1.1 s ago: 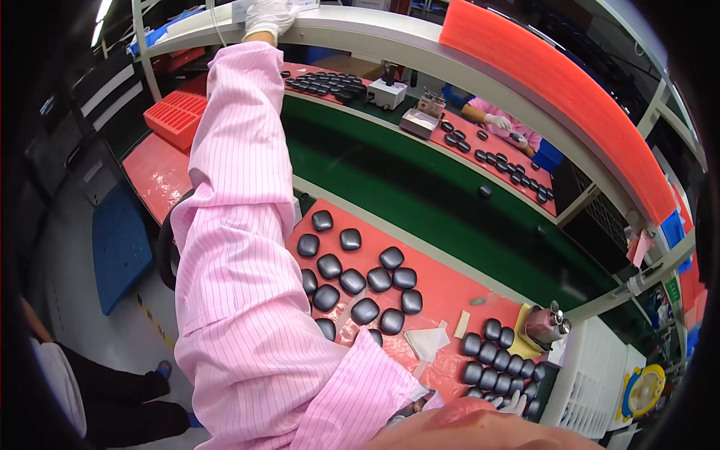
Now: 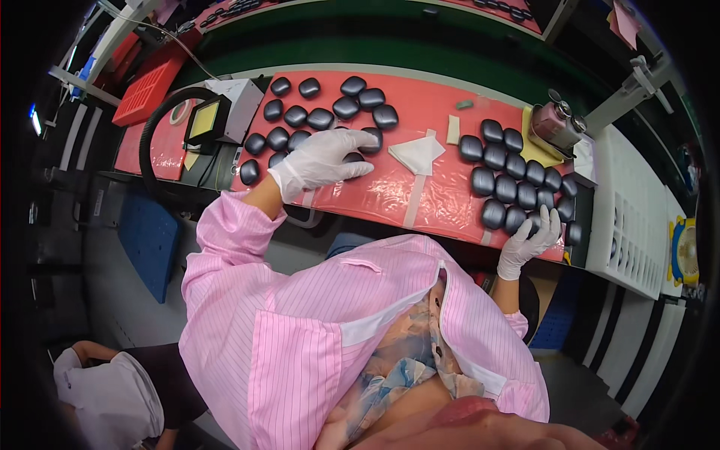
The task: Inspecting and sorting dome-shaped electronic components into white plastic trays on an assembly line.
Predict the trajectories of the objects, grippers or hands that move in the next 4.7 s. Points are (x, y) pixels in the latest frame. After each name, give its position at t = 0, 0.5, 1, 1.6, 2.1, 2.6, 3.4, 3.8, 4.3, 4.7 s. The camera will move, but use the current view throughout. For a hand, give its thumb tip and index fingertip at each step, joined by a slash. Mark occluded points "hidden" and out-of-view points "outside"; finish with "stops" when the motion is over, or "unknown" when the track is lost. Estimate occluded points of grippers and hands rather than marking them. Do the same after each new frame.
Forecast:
dark gray earbud charging case: (430, 12) (422, 8) (453, 20) (450, 143) (442, 175) (419, 184) (241, 215) (226, 224) (321, 173) (384, 167)
white wiping cloth: (417, 154) (417, 154) (417, 154) (417, 154) (417, 154) (417, 154) (405, 160) (412, 161) (399, 171) (384, 180)
left hand: (364, 167)/(372, 139) (425, 18)/(424, 2) (445, 10)/(453, 17) (433, 128)/(458, 133) (430, 194)/(432, 171) (420, 199)/(414, 182) (228, 213)/(241, 208) (212, 221)/(224, 214) (287, 150)/(338, 149) (358, 136)/(403, 147)
right hand: (530, 218)/(545, 207) (535, 230)/(551, 222) (537, 233)/(551, 224) (456, 163)/(472, 128) (462, 162)/(444, 146) (462, 180)/(445, 158) (414, 168)/(402, 156) (426, 169)/(417, 161) (571, 114)/(568, 103) (417, 194)/(390, 181)

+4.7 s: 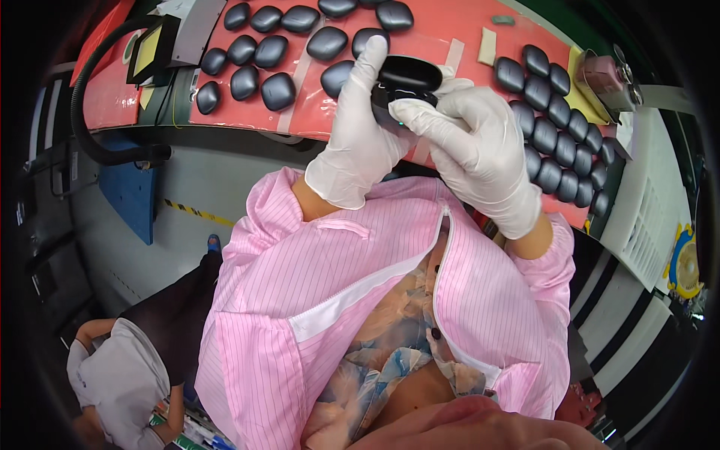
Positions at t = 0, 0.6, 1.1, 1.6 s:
dark gray earbud charging case: (403, 92) (388, 113) (382, 127) (374, 130)
white wiping cloth: (401, 110) (422, 114) (418, 114) (456, 98)
left hand: (362, 40)/(431, 64) (341, 64)/(422, 86) (348, 85)/(416, 87) (324, 123)/(411, 85)
right hand: (444, 133)/(410, 112) (446, 126)/(429, 116) (442, 142)/(417, 125) (467, 126)/(456, 102)

